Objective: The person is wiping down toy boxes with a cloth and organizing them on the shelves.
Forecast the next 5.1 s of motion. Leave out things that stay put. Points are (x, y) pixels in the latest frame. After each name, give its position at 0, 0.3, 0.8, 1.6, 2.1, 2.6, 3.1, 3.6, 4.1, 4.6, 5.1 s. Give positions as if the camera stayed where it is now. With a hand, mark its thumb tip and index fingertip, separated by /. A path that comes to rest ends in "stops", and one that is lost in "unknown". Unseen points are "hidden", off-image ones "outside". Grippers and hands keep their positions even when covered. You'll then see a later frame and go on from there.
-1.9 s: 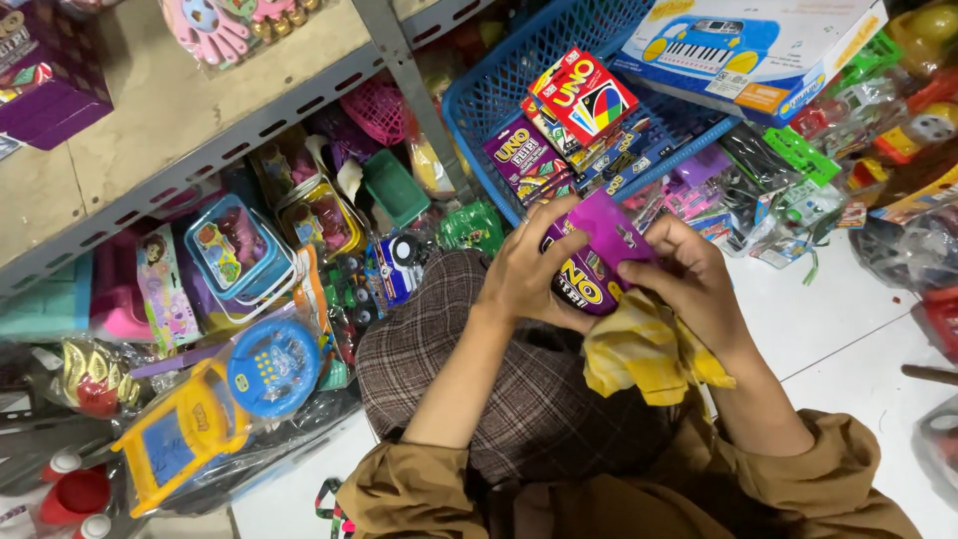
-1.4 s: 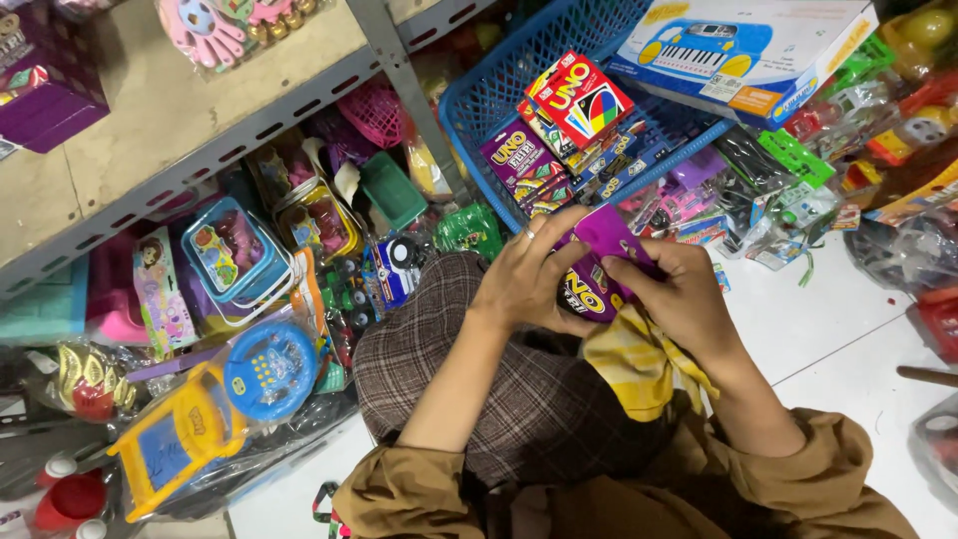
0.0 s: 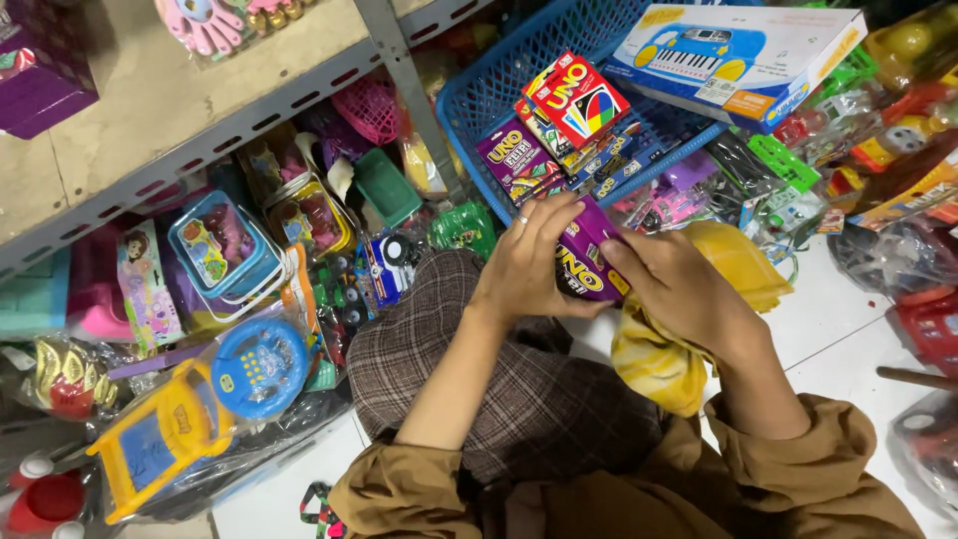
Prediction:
purple UNO Flip box: (590, 255) (559, 224) (499, 274) (490, 239) (499, 226) (552, 189) (516, 243) (476, 169) (462, 171) (458, 151) (475, 173)
yellow striped cloth: (674, 337) (697, 242) (517, 218) (504, 219) (535, 216) (606, 192) (533, 218) (488, 235) (482, 250) (484, 217) (520, 207)
left hand: (608, 298)/(573, 200) (577, 251)/(530, 164) (464, 219)/(508, 185) (452, 211)/(499, 171) (459, 206)/(508, 168) (544, 195)/(520, 163) (486, 209)/(544, 187) (448, 201)/(505, 163) (437, 191)/(495, 153) (454, 208)/(496, 163) (469, 201)/(530, 172)
right hand: (610, 247)/(615, 258) (852, 142)/(742, 160) (492, 268)/(487, 203) (498, 234)/(502, 182) (519, 218)/(547, 156) (600, 177)/(650, 144) (550, 233)/(554, 200) (507, 259)/(500, 206) (497, 280)/(477, 233) (504, 235)/(493, 185) (533, 224)/(524, 171)

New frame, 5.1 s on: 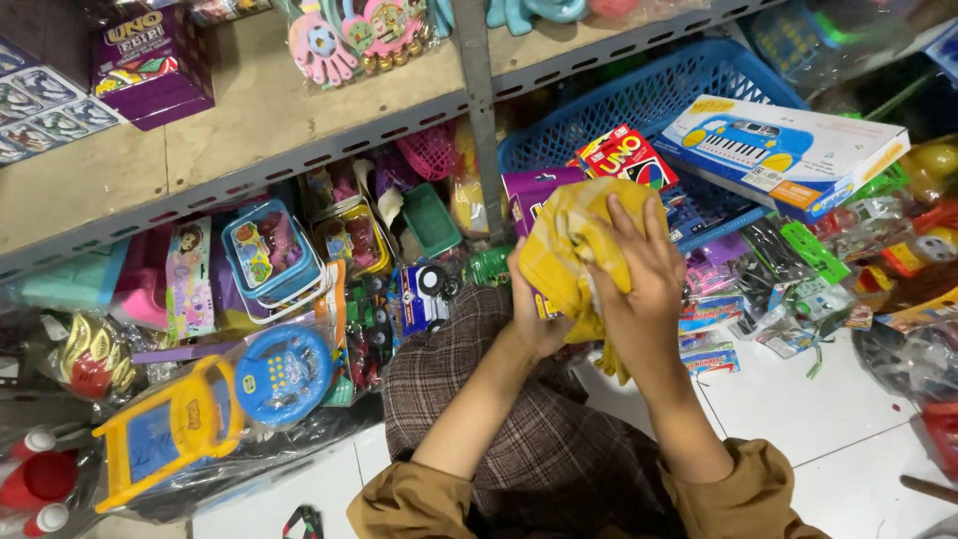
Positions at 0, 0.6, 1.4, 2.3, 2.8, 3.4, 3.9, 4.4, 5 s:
purple UNO Flip box: (533, 217) (536, 220) (548, 211) (546, 214) (566, 207) (551, 216) (564, 215) (589, 244) (560, 249)
yellow striped cloth: (579, 252) (588, 256) (569, 281) (583, 270) (591, 280) (589, 296) (581, 294) (666, 263) (588, 293)
left hand: (524, 241)/(582, 224) (524, 249)/(587, 235) (520, 251)/(569, 229) (519, 243)/(580, 229) (534, 243)/(584, 234) (527, 225)/(544, 220) (536, 230)/(562, 223) (549, 240)/(562, 220) (560, 273)/(560, 232)
right hand: (589, 269)/(590, 221) (598, 278)/(598, 230) (571, 307)/(558, 259) (595, 281)/(596, 238) (603, 293)/(588, 253) (590, 292)/(617, 253) (573, 297)/(619, 263) (630, 282)/(652, 247) (583, 290)/(591, 253)

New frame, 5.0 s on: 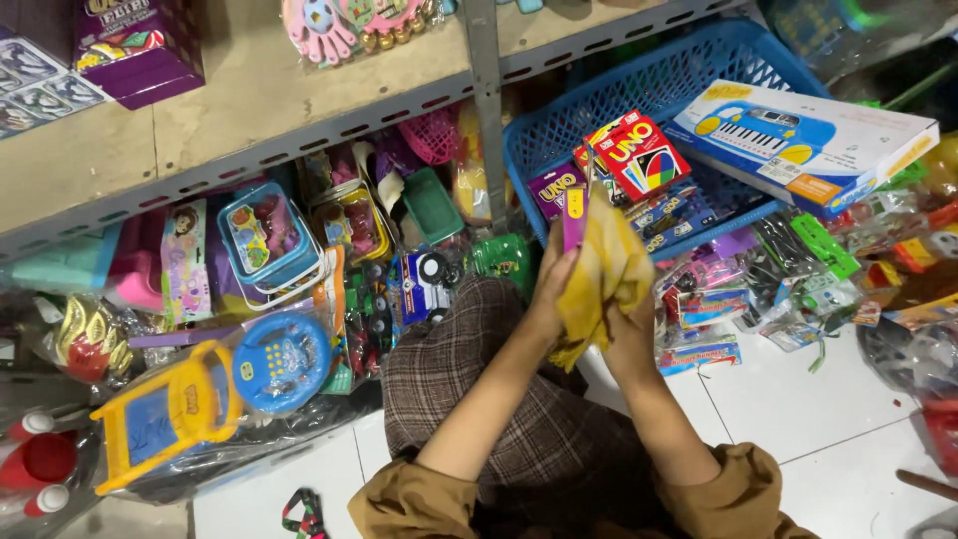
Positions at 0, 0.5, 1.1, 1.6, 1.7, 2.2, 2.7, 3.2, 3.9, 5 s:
purple UNO Flip box: (575, 225) (605, 214) (593, 226) (608, 214) (616, 216) (620, 251) (628, 221) (590, 238) (582, 186) (581, 214)
yellow striped cloth: (605, 273) (680, 234) (647, 210) (671, 255) (703, 232) (670, 229) (704, 249) (627, 244) (582, 276) (614, 280)
left hand: (574, 250)/(574, 206) (632, 266)/(563, 176) (608, 275)/(575, 178) (601, 265)/(574, 173) (601, 269)/(579, 173) (629, 295)/(615, 195) (646, 270)/(586, 180) (590, 241)/(617, 226) (540, 211)/(610, 193) (558, 220)/(604, 208)
right hand: (600, 269)/(609, 229) (683, 224)/(668, 186) (657, 199)/(656, 166) (681, 237)/(677, 205) (709, 228)/(703, 195) (673, 221)/(673, 183) (717, 231)/(719, 191) (637, 243)/(655, 176) (585, 294)/(577, 241) (607, 275)/(610, 243)

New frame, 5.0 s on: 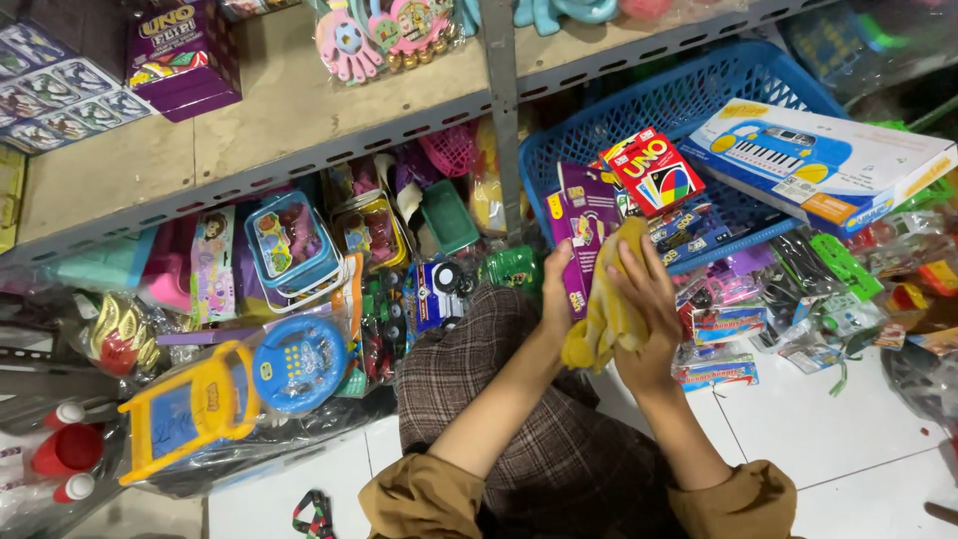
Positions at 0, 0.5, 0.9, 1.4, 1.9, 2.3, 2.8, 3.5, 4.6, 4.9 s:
purple UNO Flip box: (581, 237) (578, 236) (581, 228) (582, 228) (594, 225) (586, 234) (576, 241) (597, 244) (570, 241) (620, 266)
yellow striped cloth: (609, 299) (615, 294) (598, 298) (607, 309) (617, 297) (628, 298) (620, 305) (630, 295) (631, 294) (652, 296)
left hand: (558, 242)/(603, 232) (546, 243)/(599, 232) (559, 253)/(608, 244) (556, 256)/(612, 238) (583, 256)/(626, 249) (571, 250)/(617, 242) (541, 242)/(620, 228) (578, 261)/(625, 253) (532, 243)/(593, 233) (629, 290)/(615, 235)
right hand: (603, 295)/(605, 264) (606, 298)/(607, 273) (613, 294)/(606, 252) (609, 314)/(609, 274) (633, 291)/(631, 242) (639, 288)/(645, 244) (627, 300)/(622, 263) (637, 292)/(630, 239) (602, 311)/(612, 280) (634, 297)/(645, 256)

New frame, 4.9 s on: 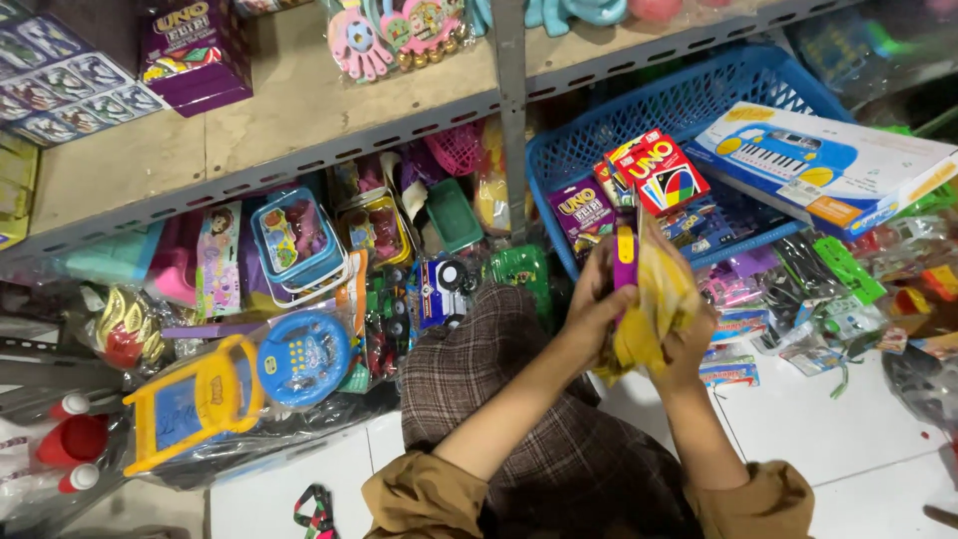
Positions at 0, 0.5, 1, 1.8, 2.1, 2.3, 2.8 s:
purple UNO Flip box: (624, 266) (567, 250) (533, 290) (363, 257) (150, 89) (109, 31) hidden
yellow striped cloth: (656, 296) (622, 262) (587, 243) (426, 232) (367, 260) (340, 294) (351, 280)
left hand: (633, 290)/(620, 235) (601, 297)/(538, 222) (558, 330)/(495, 253) (352, 254)/(319, 232) (198, 86)/(66, 78) (151, 28)/(50, 27) (178, 18)/(119, 31)
right hand: (638, 297)/(649, 256) (630, 248)/(624, 222) (596, 222)/(582, 206) (430, 240)/(426, 221) (388, 265)/(380, 244) (361, 282)/(346, 262) (373, 275)/(355, 254)

